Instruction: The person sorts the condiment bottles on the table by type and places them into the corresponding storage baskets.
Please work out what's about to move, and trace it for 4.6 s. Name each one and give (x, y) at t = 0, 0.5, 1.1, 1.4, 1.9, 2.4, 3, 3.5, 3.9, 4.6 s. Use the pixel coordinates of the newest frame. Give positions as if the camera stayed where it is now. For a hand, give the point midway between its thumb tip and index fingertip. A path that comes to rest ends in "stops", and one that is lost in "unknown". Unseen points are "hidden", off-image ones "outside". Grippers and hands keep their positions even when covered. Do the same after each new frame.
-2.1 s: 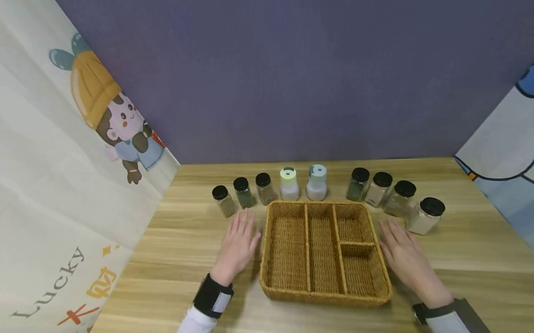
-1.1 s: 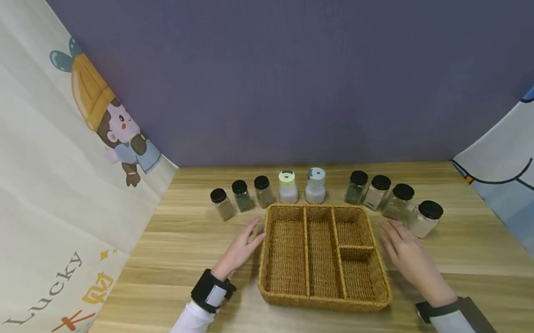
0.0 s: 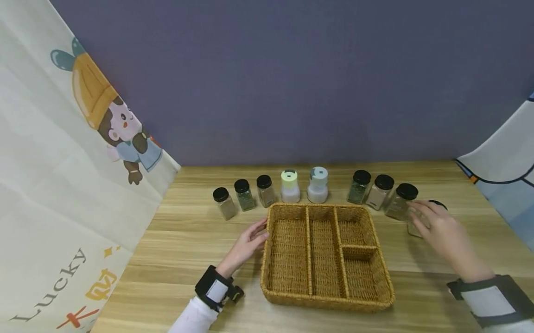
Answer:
large black-lidded jar of pale powder: (421, 223) (425, 220) (427, 220) (426, 221) (426, 220) (424, 221) (422, 216) (417, 212) (411, 206) (393, 200)
right hand: (413, 209) (430, 205) (430, 206) (431, 208) (430, 209) (430, 209) (427, 203) (421, 199) (414, 193) (394, 186)

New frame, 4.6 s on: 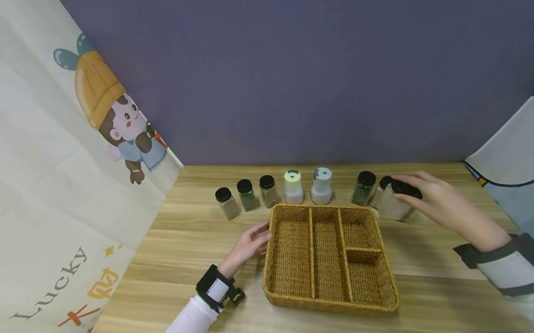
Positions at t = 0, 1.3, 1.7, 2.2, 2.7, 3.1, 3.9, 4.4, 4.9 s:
large black-lidded jar of pale powder: (399, 201) (368, 207) (364, 210) (362, 213) (360, 217) (359, 219) stops
right hand: (400, 187) (368, 198) (364, 200) (362, 203) (359, 207) (358, 210) (356, 213) stops

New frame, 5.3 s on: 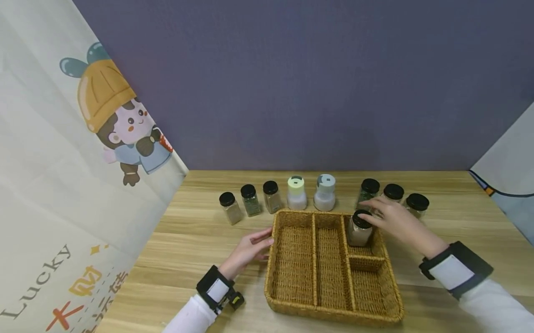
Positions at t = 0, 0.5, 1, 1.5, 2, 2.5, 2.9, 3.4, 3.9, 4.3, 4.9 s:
black-lidded jar of olive-brown spice: (416, 205) (416, 205) (416, 205) (408, 206) (405, 205) (404, 206) (404, 209) (399, 200) (399, 194) (397, 190) (383, 179)
right hand: (365, 212) (390, 197) (408, 193) (412, 195) (413, 199) (413, 201) (412, 200) (411, 196) (413, 192) (411, 189) (403, 181)

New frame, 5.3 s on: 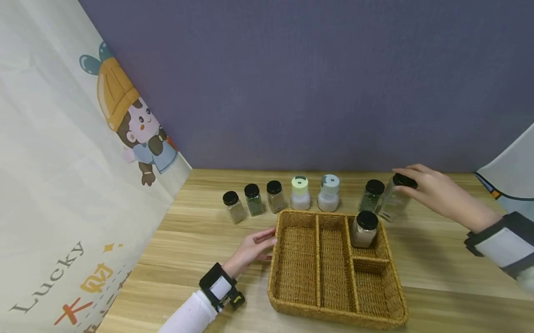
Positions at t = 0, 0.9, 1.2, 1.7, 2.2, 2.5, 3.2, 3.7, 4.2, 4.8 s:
black-lidded jar of olive-brown spice: (399, 193) (373, 190) (366, 189) (356, 192) (349, 197) (345, 202) (339, 209) (334, 215) (333, 220) (332, 225)
right hand: (399, 179) (373, 176) (365, 177) (356, 181) (346, 188) (342, 192) (335, 200) (332, 206) (330, 212) (327, 217)

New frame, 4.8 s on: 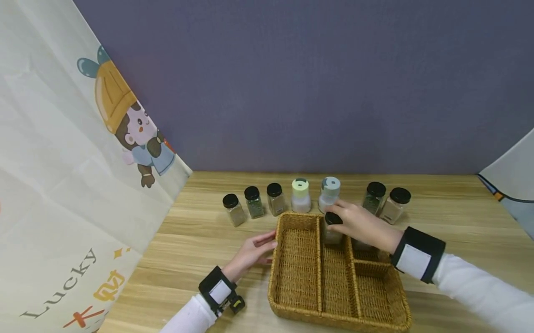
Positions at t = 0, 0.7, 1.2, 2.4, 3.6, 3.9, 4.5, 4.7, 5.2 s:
right hand: (329, 221) (328, 224) (329, 226) (328, 225) (365, 193) (375, 189) (391, 184) (394, 185) (395, 190)

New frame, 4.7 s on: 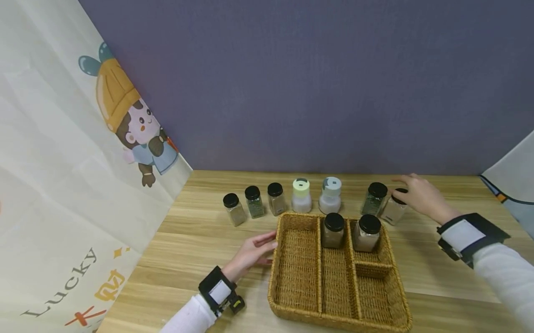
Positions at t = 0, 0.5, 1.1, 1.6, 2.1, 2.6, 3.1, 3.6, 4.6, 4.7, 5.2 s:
black-lidded jar of pinkish-beige spice with a small label: (395, 207) (395, 207) (396, 208) (397, 209) (398, 210) (401, 208) (404, 206) (404, 210) (407, 224) (406, 226) (403, 228)
right hand: (396, 185) (398, 191) (397, 195) (398, 194) (398, 195) (403, 193) (404, 194) (404, 197) (406, 210) (405, 213) (403, 220)

